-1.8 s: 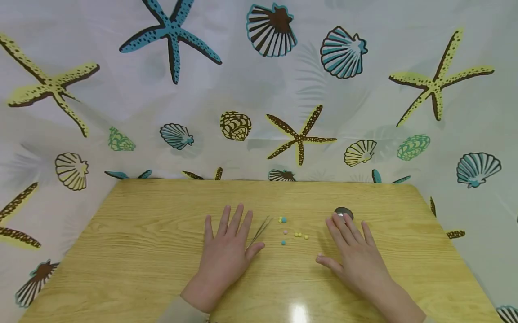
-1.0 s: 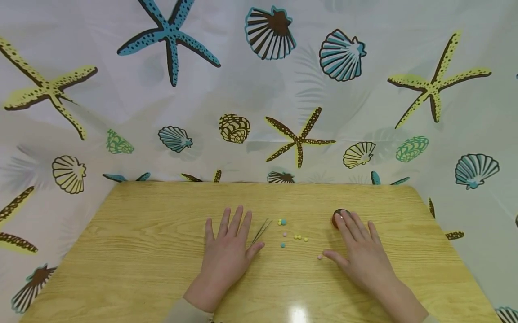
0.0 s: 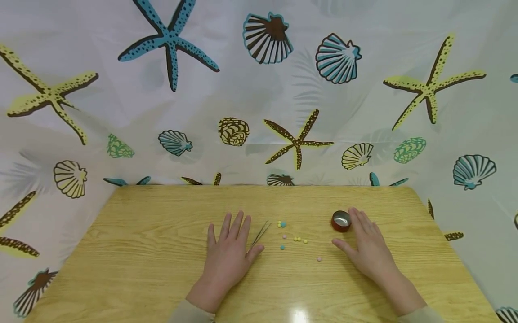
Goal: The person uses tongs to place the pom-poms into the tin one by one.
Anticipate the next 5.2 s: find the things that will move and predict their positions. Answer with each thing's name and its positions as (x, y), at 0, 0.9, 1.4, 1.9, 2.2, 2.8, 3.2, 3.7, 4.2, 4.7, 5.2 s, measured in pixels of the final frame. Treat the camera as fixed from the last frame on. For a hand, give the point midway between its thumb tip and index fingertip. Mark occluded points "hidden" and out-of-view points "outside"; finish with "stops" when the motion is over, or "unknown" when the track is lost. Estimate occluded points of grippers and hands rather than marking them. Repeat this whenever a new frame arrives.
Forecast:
small round red metal tin: (341, 221) (342, 221) (342, 220) (342, 222) (340, 224) (336, 227) (332, 230) stops
right hand: (320, 216) (322, 212) (320, 212) (318, 215) (316, 217) (313, 218) (309, 220) stops

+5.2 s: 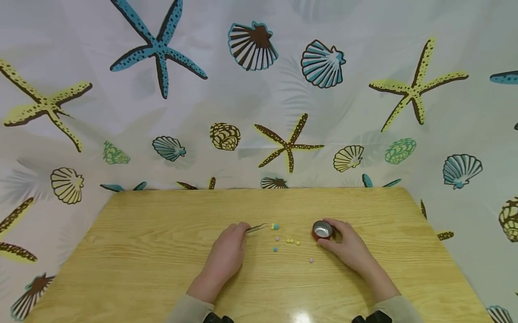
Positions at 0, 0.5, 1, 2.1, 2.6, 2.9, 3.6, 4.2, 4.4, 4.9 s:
metal tweezer tongs: (253, 229) (254, 229) (256, 234) (260, 235) (260, 234) (261, 230) (285, 221) (304, 225) (307, 226) (301, 224)
pink pom-pom: (277, 239) (277, 239) (277, 239) (276, 238) (276, 236) (277, 231) (302, 222) (320, 228) (322, 229) hidden
left hand: (236, 224) (239, 225) (244, 228) (247, 230) (246, 230) (247, 225) (269, 218) (284, 221) stops

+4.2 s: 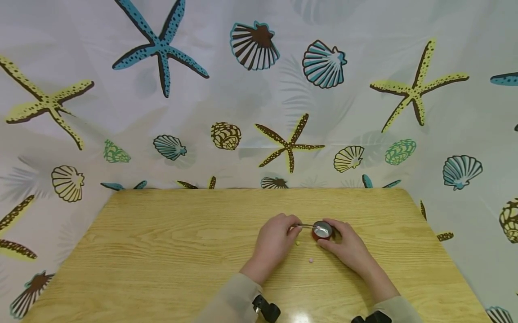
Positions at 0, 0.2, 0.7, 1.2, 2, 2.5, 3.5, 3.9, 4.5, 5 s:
metal tweezer tongs: (304, 225) (307, 226) (301, 224) (282, 220) (263, 224) (261, 227) (261, 225) (260, 224) (262, 224) (264, 220)
left hand: (284, 221) (286, 221) (283, 219) (266, 216) (248, 220) (247, 222) (247, 221) (246, 221) (247, 221) (250, 217)

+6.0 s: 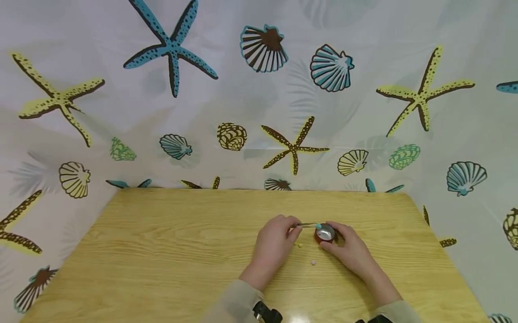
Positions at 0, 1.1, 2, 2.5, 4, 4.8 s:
metal tweezer tongs: (303, 225) (306, 231) (302, 229) (284, 225) (260, 230) (261, 231)
large blue pom-pom: (318, 226) (322, 235) (323, 237) (323, 237) hidden hidden
left hand: (284, 220) (286, 225) (283, 223) (268, 220) (246, 225) (247, 226)

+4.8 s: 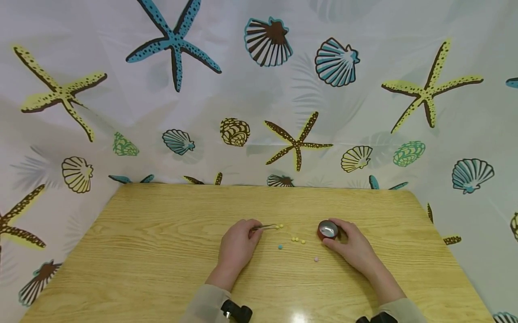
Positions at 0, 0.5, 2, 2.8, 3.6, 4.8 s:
metal tweezer tongs: (263, 227) (262, 227) (278, 219) (305, 222) (312, 225) (298, 232)
yellow pom-pom: (278, 227) (277, 226) (294, 217) (320, 222) (328, 229) (329, 231)
left hand: (249, 222) (248, 223) (263, 215) (286, 218) (292, 220) (280, 227)

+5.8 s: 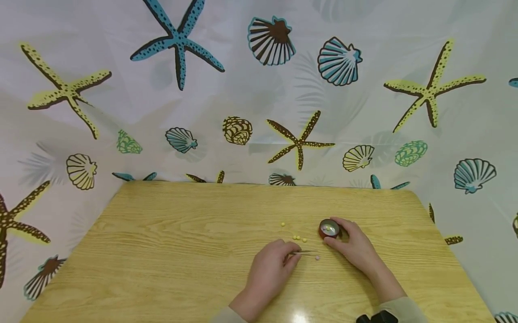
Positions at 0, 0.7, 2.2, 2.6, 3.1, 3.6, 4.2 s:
metal tweezer tongs: (302, 253) (303, 255) (302, 254) (302, 246) (305, 237) (311, 227) (313, 223)
pink pom-pom: (317, 257) (317, 257) (317, 256) (317, 248) (321, 238) (326, 227) (329, 225)
left hand: (284, 245) (284, 247) (284, 246) (283, 239) (287, 230) (290, 222) (293, 218)

